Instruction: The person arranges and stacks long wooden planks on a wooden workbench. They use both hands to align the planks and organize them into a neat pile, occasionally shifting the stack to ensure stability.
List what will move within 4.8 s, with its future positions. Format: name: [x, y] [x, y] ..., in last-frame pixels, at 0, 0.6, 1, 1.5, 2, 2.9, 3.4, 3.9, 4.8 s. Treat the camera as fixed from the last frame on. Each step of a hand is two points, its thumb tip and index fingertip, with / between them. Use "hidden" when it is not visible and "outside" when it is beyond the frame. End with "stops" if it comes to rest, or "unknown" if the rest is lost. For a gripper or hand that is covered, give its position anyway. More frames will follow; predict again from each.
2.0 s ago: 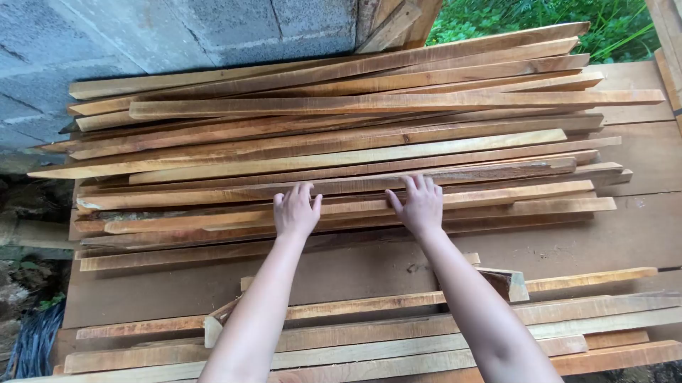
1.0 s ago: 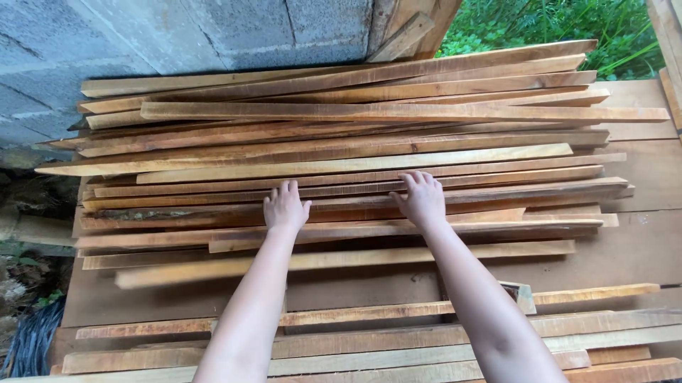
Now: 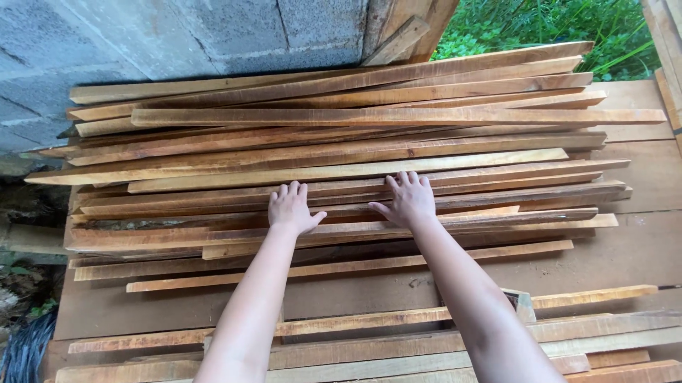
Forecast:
long golden plank with pointed end: [320, 154] [320, 154] [312, 161] [335, 263] outside outside outside outside outside
left hand: [323, 214]/[299, 185] [306, 172]/[288, 141] [310, 183]/[289, 158] [320, 248]/[304, 224] outside outside outside outside outside
right hand: [369, 207]/[390, 174] [380, 172]/[399, 139] [377, 174]/[389, 154] [377, 247]/[396, 220] outside outside outside outside outside

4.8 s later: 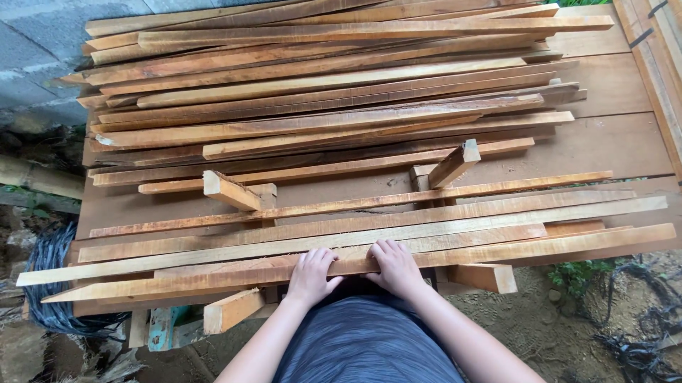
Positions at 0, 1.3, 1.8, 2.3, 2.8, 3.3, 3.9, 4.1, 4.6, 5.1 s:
long golden plank with pointed end: [360, 266] [351, 266] [346, 267] [341, 238] [343, 244] [350, 266] [348, 233] [354, 217] stops
left hand: [342, 279]/[335, 259] [337, 280]/[331, 257] [335, 283]/[331, 260] [339, 250]/[328, 240] [330, 260]/[326, 243] [334, 281]/[328, 260] [330, 248]/[327, 230] [340, 255]/[332, 232] [327, 284]/[333, 259] [331, 282]/[329, 266]
right hand: [368, 277]/[372, 256] [356, 278]/[362, 254] [352, 280]/[355, 243] [350, 248]/[359, 238] [359, 253]/[359, 240] [360, 278]/[361, 258] [358, 243]/[358, 223] [359, 238]/[359, 213] [382, 276]/[379, 255] [383, 275]/[381, 260]

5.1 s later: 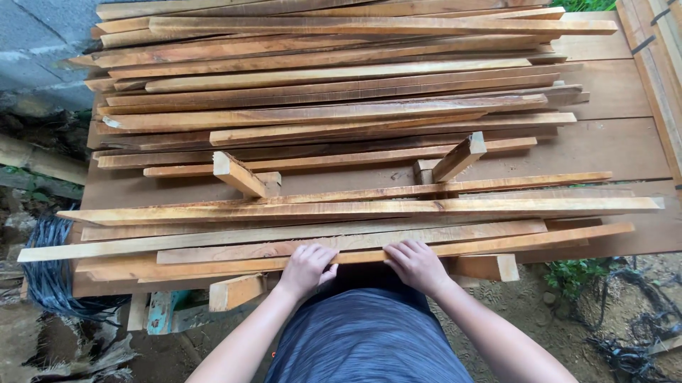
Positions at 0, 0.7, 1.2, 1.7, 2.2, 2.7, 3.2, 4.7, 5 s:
long golden plank with pointed end: [360, 210] [360, 210] [360, 210] [360, 210] [347, 232] [355, 255] [353, 257] [359, 251] [359, 253]
left hand: [335, 269]/[334, 253] [331, 273]/[332, 253] [327, 277]/[328, 247] [332, 244]/[324, 219] [325, 247]/[320, 228] [324, 273]/[322, 249] [321, 271]/[319, 253] [345, 264]/[343, 244] [362, 264]/[352, 244]
right hand: [387, 263]/[387, 248] [380, 268]/[377, 249] [378, 272]/[382, 237] [382, 225]/[396, 197] [387, 240]/[396, 221] [389, 265]/[389, 242] [390, 266]/[393, 245] [378, 262]/[380, 242] [369, 256]/[381, 244]

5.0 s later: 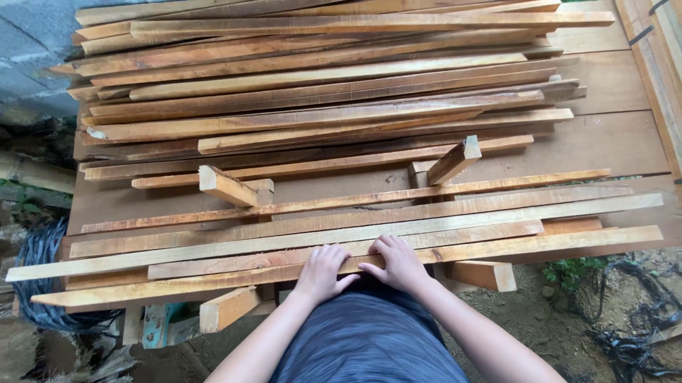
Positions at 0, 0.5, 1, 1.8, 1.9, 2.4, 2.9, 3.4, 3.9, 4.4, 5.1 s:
reddish-brown tapered plank: [330, 135] [330, 135] [330, 135] [330, 135] [330, 135] [330, 135] [337, 131] [339, 115] [334, 229] [355, 240] [358, 244]
tan plank with white-spotted end: [317, 116] [317, 116] [317, 116] [318, 148] [326, 151] [328, 163] stops
left hand: [355, 276]/[344, 256] [355, 265]/[352, 257] [351, 175]/[348, 170] [311, 151]/[291, 130] [317, 155]/[296, 141] [301, 132]/[288, 111] [306, 144]/[291, 129] [299, 131]/[298, 108] [325, 240]/[325, 222] [335, 251]/[328, 235] [343, 263]/[333, 238]
right hand: [362, 267]/[374, 254] [363, 241]/[372, 243] [358, 146]/[367, 130] [357, 152]/[367, 131] [354, 157]/[368, 136] [364, 127]/[377, 109] [364, 131]/[372, 112] [396, 111]/[397, 92] [383, 233]/[394, 216] [376, 244]/[386, 228] [368, 252]/[377, 233]

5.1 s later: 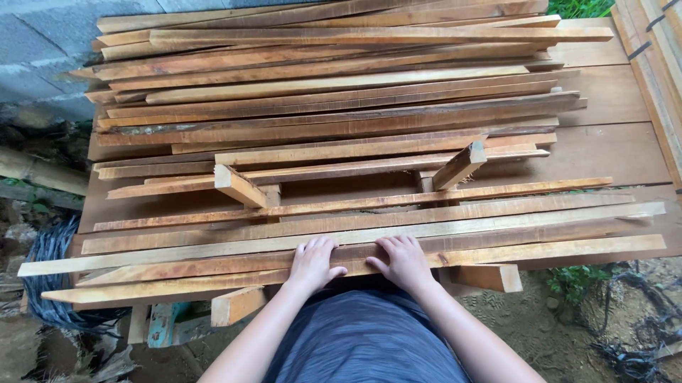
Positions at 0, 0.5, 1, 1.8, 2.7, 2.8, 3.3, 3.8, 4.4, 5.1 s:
left hand: [345, 272]/[335, 246] [347, 276]/[334, 254] [345, 273]/[335, 238] [347, 271]/[335, 241] [343, 273]/[336, 251] [344, 273]/[336, 245] [345, 270]/[334, 240] [342, 282]/[334, 243] [345, 278]/[334, 242] [352, 212]/[336, 211]
right hand: [369, 260]/[379, 242] [365, 263]/[378, 253] [361, 255]/[365, 238] [358, 256]/[366, 241] [359, 261]/[366, 244] [352, 261]/[365, 245] [352, 255]/[357, 241] [341, 236]/[362, 214] [338, 232]/[367, 224] [347, 179]/[349, 178]

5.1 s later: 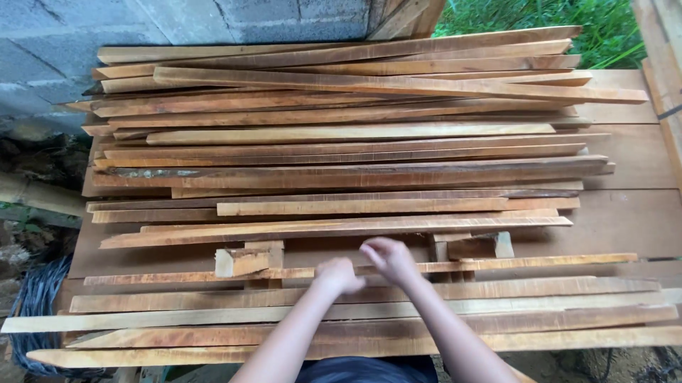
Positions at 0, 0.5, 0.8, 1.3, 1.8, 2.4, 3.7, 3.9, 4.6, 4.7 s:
brown plank with thin tapered tip: [357, 148] [357, 148] [357, 148] [361, 149] [365, 150] [358, 160] [363, 304] [365, 306] [371, 299] [370, 299]
pale yellow plank: [352, 132] [352, 132] [356, 141] [357, 154] [359, 171] stops
left hand: [366, 283]/[348, 276] [324, 155]/[307, 130] [328, 165]/[306, 131] [313, 161]/[306, 135] [329, 170]/[308, 143] [320, 176]/[314, 145] [334, 313]/[321, 296] [341, 314]/[322, 294] [353, 325]/[338, 293] [353, 326]/[337, 295]
right hand: [363, 250]/[365, 245] [376, 156]/[397, 127] [377, 158]/[401, 127] [382, 158]/[401, 136] [376, 168]/[398, 142] [402, 185]/[411, 156] [389, 313]/[397, 294] [390, 313]/[398, 294] [380, 315]/[399, 295] [383, 317]/[399, 298]

